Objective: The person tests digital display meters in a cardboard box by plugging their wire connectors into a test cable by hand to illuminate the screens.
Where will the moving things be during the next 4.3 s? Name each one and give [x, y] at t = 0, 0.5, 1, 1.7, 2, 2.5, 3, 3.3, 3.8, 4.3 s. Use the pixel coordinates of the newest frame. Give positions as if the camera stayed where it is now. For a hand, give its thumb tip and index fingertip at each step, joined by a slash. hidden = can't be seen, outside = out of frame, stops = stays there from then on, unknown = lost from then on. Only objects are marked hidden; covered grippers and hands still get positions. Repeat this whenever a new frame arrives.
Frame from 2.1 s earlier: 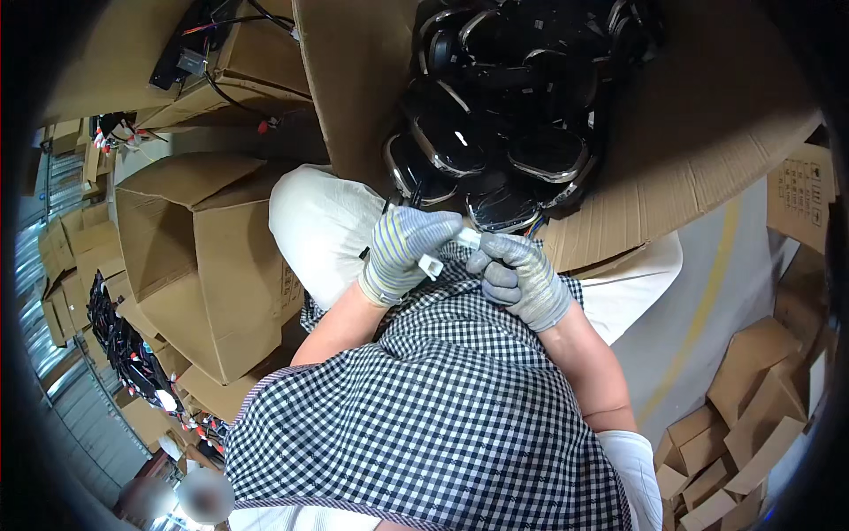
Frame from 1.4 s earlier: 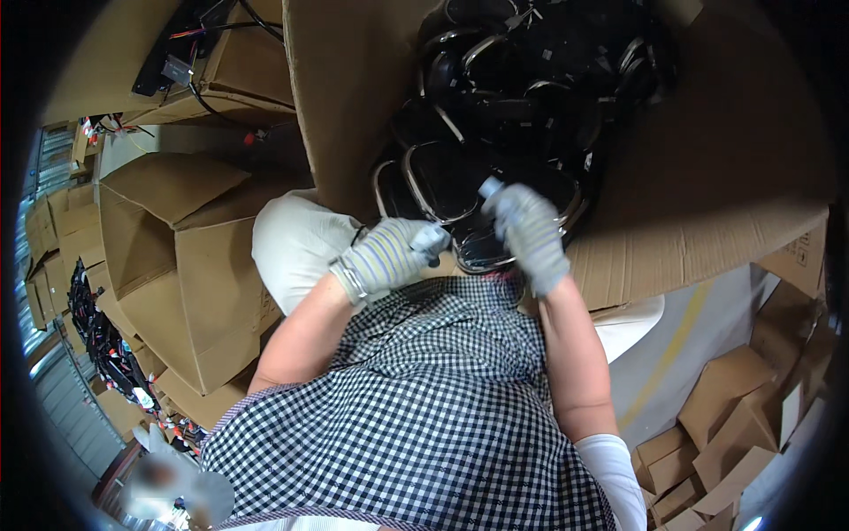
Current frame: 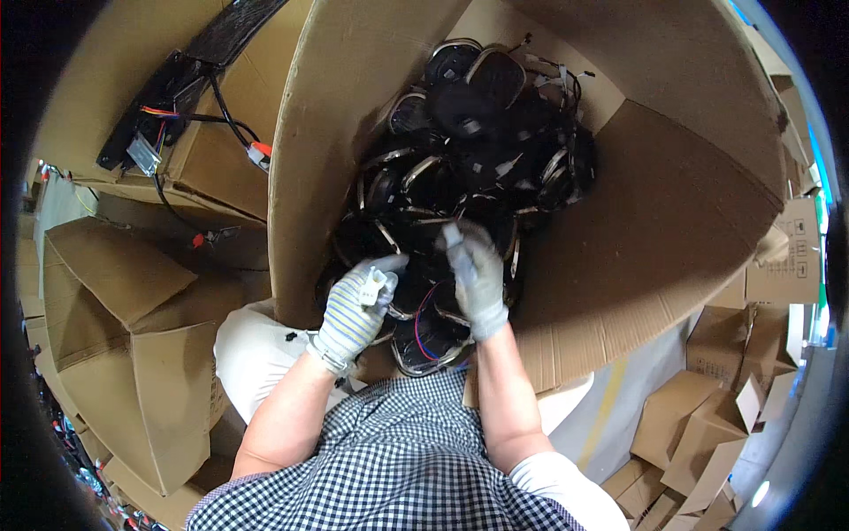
test cable with white plug: [452, 236] [500, 320] [451, 350] [452, 337] [451, 339] [434, 312] [445, 339] [452, 369] [446, 371] [503, 181]
bunch of meter leads with white connectors: [378, 285] [422, 322] [425, 330] [426, 338] [424, 342] [413, 320] [418, 342] [424, 366] [424, 364] [404, 303]
black chrome-rimmed display meter: [486, 162] [431, 259] [430, 260] [424, 244] [427, 247] [432, 256] [413, 246] [431, 260] [425, 269] [418, 258]
left hand: [395, 275]/[400, 262] [447, 336]/[451, 316] [436, 357]/[441, 346] [436, 361]/[441, 347] [426, 357]/[432, 351] [425, 344]/[426, 333] [429, 356]/[431, 348] [420, 378]/[434, 367] [425, 380]/[432, 369] [410, 329]/[426, 306]
right hand: [447, 245]/[446, 238] [509, 330]/[488, 333] [458, 363]/[455, 353] [435, 246]/[455, 229] [444, 304]/[436, 290] [437, 351]/[439, 352] [389, 245]/[386, 223] [448, 307]/[446, 283] [449, 383]/[441, 379] [523, 175]/[523, 158]

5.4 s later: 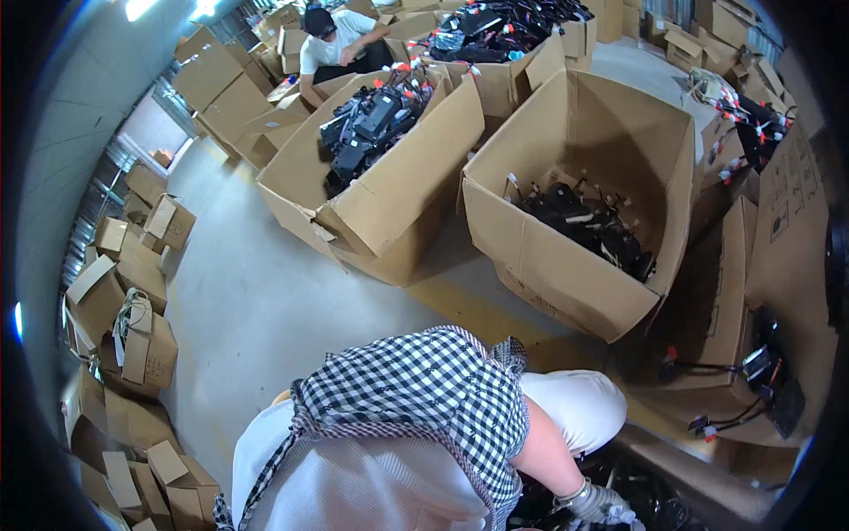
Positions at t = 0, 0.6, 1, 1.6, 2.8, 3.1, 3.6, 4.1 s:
test cable with white plug: hidden [541, 529] [515, 509] [498, 503] hidden outside outside [565, 528]
bunch of meter leads with white connectors: [618, 514] [546, 478] [510, 471] [489, 484] [638, 507] [636, 490] [621, 501] [588, 516]
black chrome-rimmed display meter: hidden [618, 493] [599, 491] [610, 483] hidden hidden hidden hidden
left hand: [618, 521]/[626, 525] [555, 502]/[556, 497] [522, 495]/[526, 490] [498, 492]/[511, 505] [625, 529]/[621, 521] [630, 513]/[621, 511] [621, 523]/[615, 521] outside
right hand: [575, 514]/[580, 508] outside/[530, 522] [513, 515]/[506, 508] [498, 512]/[483, 505] unknown

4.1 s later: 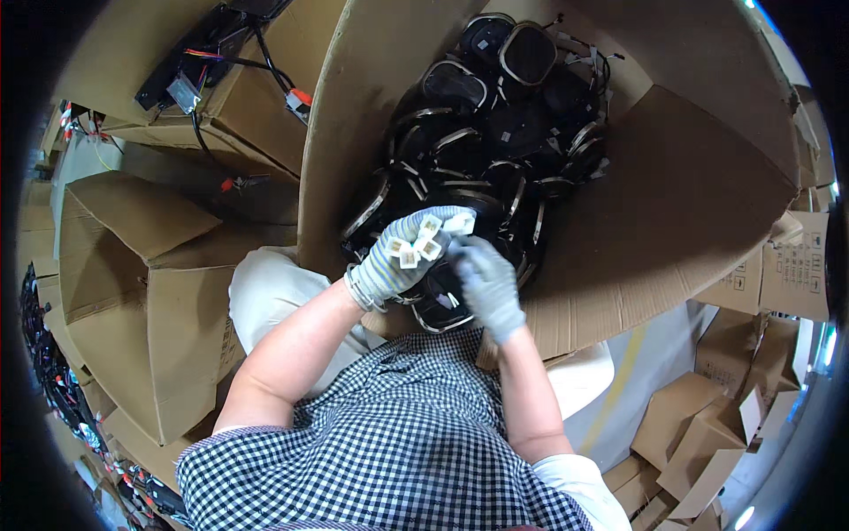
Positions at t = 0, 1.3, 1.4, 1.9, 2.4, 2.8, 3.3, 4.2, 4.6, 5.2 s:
test cable with white plug: [458, 248] [473, 316] [467, 329] [538, 250] [522, 203] [534, 288] [477, 325] [474, 156] [473, 211] [462, 212]
bunch of meter leads with white connectors: [422, 243] [448, 309] [448, 319] [441, 280] [454, 239] [450, 228] [406, 196] stops
black chrome-rimmed display meter: [467, 202] [451, 215] [454, 230] [461, 224] hidden hidden hidden hidden hidden hidden
black chrome-rimmed display meter: hidden hidden hidden hidden [521, 181] [542, 239] [425, 337] [430, 314] stops
left hand: [449, 237]/[461, 215] [456, 319]/[465, 305] [451, 335]/[454, 325] [437, 299]/[451, 292] [466, 259]/[475, 249] [463, 248]/[467, 250] [429, 204]/[447, 211] [441, 207]/[444, 202] [445, 216]/[440, 225] [438, 217]/[434, 220]
right hand: [458, 259]/[454, 259] [484, 315]/[466, 329] [480, 325]/[466, 339] [530, 262]/[519, 261] [519, 194]/[520, 202] [526, 284]/[533, 274] [464, 382]/[451, 357] [483, 167]/[478, 167] [483, 212]/[486, 212] [464, 217]/[462, 221]

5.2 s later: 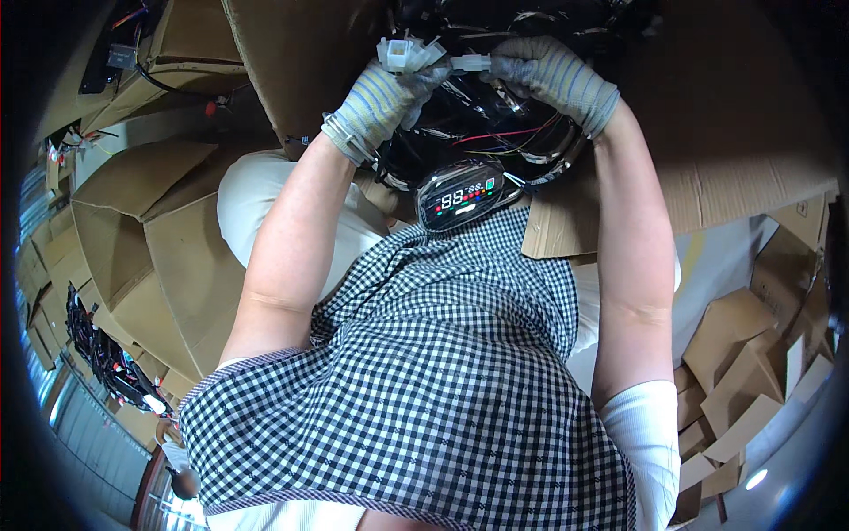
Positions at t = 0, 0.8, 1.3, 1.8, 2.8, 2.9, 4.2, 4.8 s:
test cable with white plug: [480, 62] [553, 19] [590, 24] [501, 72] [511, 150] [507, 160] outside [498, 64]
bunch of meter leads with white connectors: [409, 54] [441, 82] [474, 76] [451, 96] [459, 144] [460, 145] [430, 103] [420, 100]
black chrome-rimmed display meter: [460, 195] [424, 193] [406, 203] hidden hidden hidden hidden hidden
black chrome-rimmed display meter: hidden hidden hidden hidden hidden hidden outside [522, 26]
left hand: [448, 71]/[445, 76] [466, 99]/[485, 76] [489, 96]/[495, 81] [480, 88]/[500, 60] [475, 141]/[480, 129] [478, 157]/[476, 143] [471, 109]/[483, 85] [446, 73]/[458, 45]
right hand: [482, 67]/[484, 74] [548, 16]/[555, 15] [580, 18]/[585, 9] [525, 88]/[514, 80] [534, 152]/[515, 178] [523, 160]/[506, 184] outside [489, 87]/[491, 77]

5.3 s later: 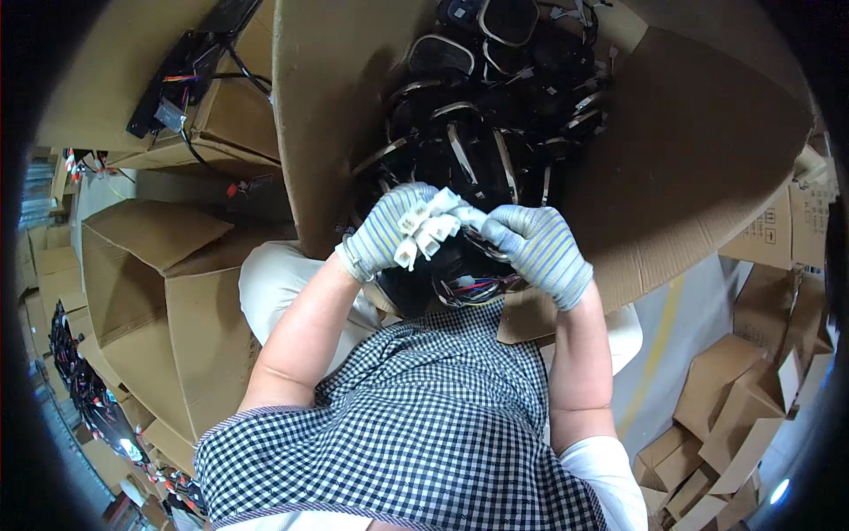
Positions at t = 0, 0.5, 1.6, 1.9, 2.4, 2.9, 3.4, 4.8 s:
test cable with white plug: [474, 218] [435, 233] [517, 133] [464, 204] [496, 192] [469, 203] [463, 213] [497, 369]
bunch of meter leads with white connectors: [426, 227] [398, 227] [389, 207] [364, 171] [408, 201] [420, 234] [418, 248] [54, 324]
black chrome-rimmed display meter: [511, 166] [513, 193] [508, 188] hidden hidden hidden hidden hidden
black chrome-rimmed display meter: hidden hidden [524, 105] [509, 142] [505, 149] [497, 150] [499, 154] hidden
left hand: [445, 228]/[451, 216] [415, 237]/[415, 232] [405, 217]/[402, 201] [397, 163]/[393, 159] [427, 193]/[441, 174] [437, 211]/[451, 180] [431, 220]/[446, 194] [60, 330]/[56, 324]
right hand: [489, 222]/[491, 224] [443, 237]/[440, 245] [522, 135]/[518, 132] [465, 199]/[468, 197] [512, 191]/[497, 205] [494, 198]/[480, 226] [483, 206]/[462, 232] [509, 371]/[495, 380]

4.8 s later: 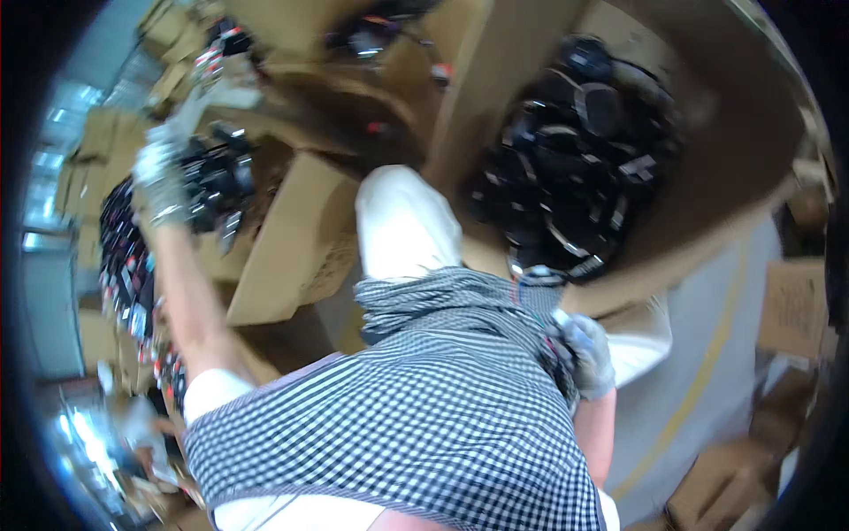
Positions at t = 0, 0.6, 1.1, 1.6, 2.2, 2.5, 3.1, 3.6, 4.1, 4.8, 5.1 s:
test cable with white plug: [560, 317] [569, 279] [562, 256] [572, 264] [552, 260] [532, 273] [543, 270] [545, 255] [592, 189] [535, 215] [581, 200]
bunch of meter leads with white connectors: [159, 143] [250, 188] hidden hidden hidden hidden hidden hidden hidden hidden hidden
black chrome-rimmed display meter: hidden hidden hidden [558, 154] [522, 192] [519, 199] [517, 199] [518, 194] hidden hidden hidden
black chrome-rimmed display meter: hidden hidden hidden hidden hidden hidden hidden hidden [600, 172] [563, 172] [570, 170]
left hand: [163, 151]/[161, 145] [263, 191]/[256, 182] [606, 154]/[616, 146] [591, 196]/[593, 190] [532, 257]/[536, 251] [528, 256]/[524, 266] [530, 260]/[529, 269] [534, 246]/[529, 255] [553, 213]/[558, 211] [546, 133]/[555, 141] [561, 168]/[564, 149]
right hand: [571, 318]/[554, 333] [577, 283]/[559, 298] [575, 261]/[552, 270] [582, 266]/[562, 278] [556, 265]/[542, 277] [541, 275]/[540, 277] [554, 271]/[549, 277] [550, 255]/[546, 264] [610, 151]/[606, 150] [549, 222]/[549, 217] [579, 209]/[569, 212]

